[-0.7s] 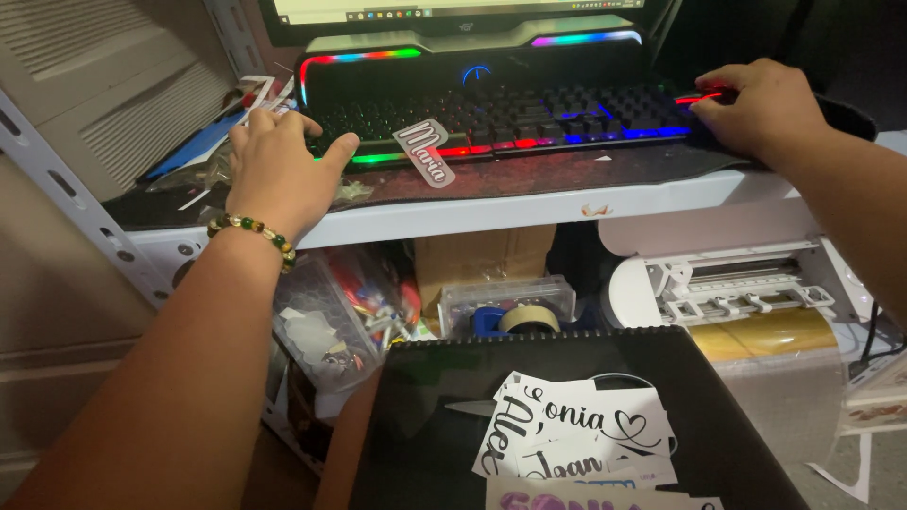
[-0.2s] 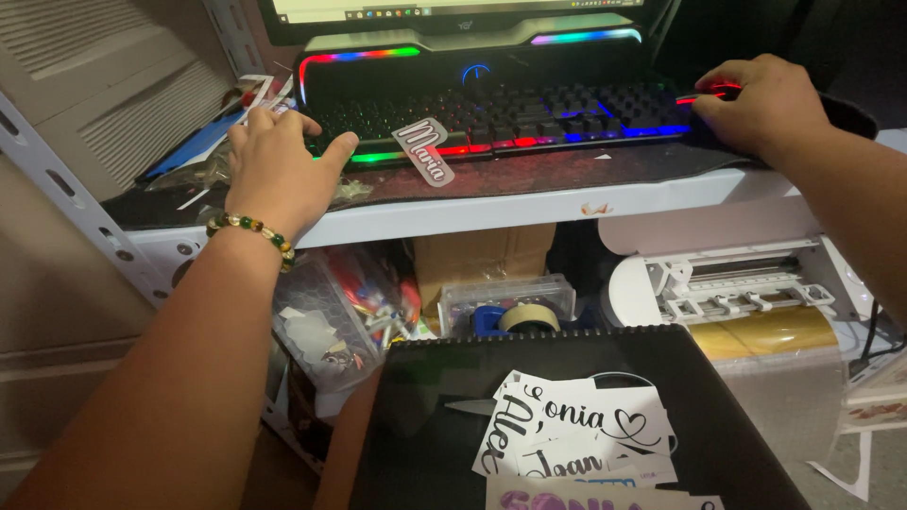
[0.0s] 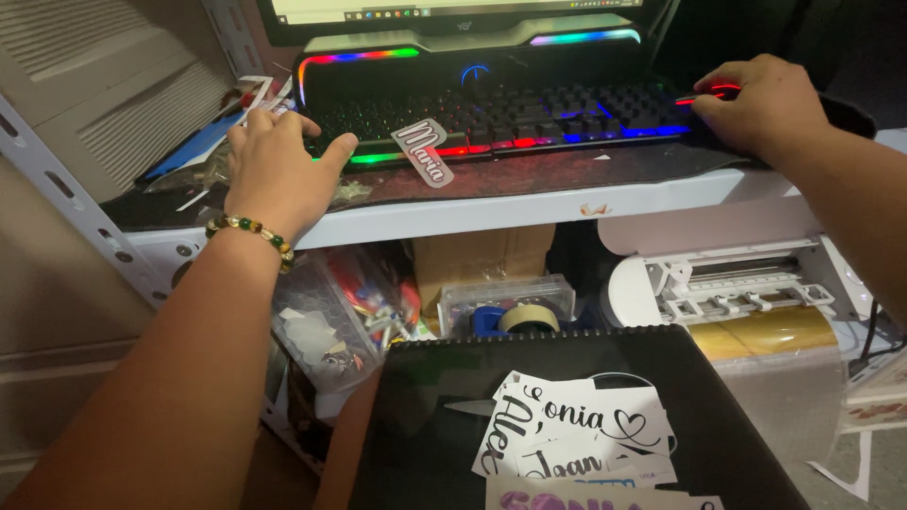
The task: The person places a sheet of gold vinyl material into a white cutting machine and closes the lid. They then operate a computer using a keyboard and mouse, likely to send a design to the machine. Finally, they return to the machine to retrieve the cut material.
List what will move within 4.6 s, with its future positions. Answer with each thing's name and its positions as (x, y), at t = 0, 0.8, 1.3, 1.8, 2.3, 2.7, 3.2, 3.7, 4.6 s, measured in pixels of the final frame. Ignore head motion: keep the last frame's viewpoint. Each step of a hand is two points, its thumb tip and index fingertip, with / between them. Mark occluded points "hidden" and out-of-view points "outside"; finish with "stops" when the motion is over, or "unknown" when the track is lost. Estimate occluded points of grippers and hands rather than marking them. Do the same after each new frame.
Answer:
left hand: (350, 136)/(318, 137) (350, 137)/(317, 137) (351, 137)/(317, 136) (349, 136)/(317, 136) (349, 136)/(317, 137) (349, 137)/(317, 137) (349, 136)/(317, 137) (348, 138)/(316, 138) (333, 127)/(306, 121)
right hand: (697, 102)/(698, 86) (697, 102)/(700, 88) (691, 101)/(692, 86) (692, 102)/(692, 89) (692, 102)/(692, 86) (690, 101)/(692, 86) (690, 102)/(693, 89) (689, 102)/(692, 89) (822, 333)/(831, 312)

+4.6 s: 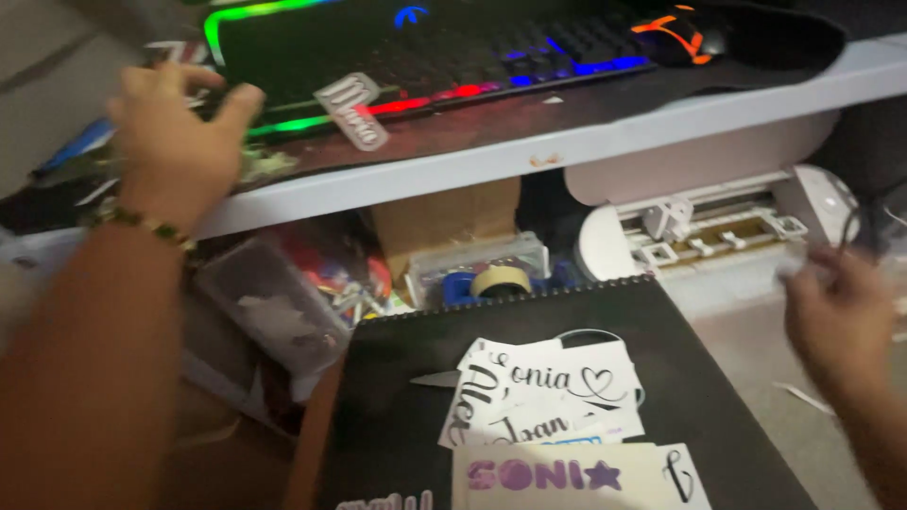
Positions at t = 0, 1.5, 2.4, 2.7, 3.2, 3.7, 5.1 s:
clear gridded cutting mat with gold vinyl: (737, 305) (756, 318) stops
left hand: (254, 92)/(222, 88) (649, 318)/(597, 277) stops
right hand: (790, 267)/(799, 244) (775, 379)/(772, 386) (784, 385)/(779, 380) (788, 383)/(782, 379) (794, 385)/(786, 378) (796, 382)/(789, 376) (806, 381)/(797, 373)

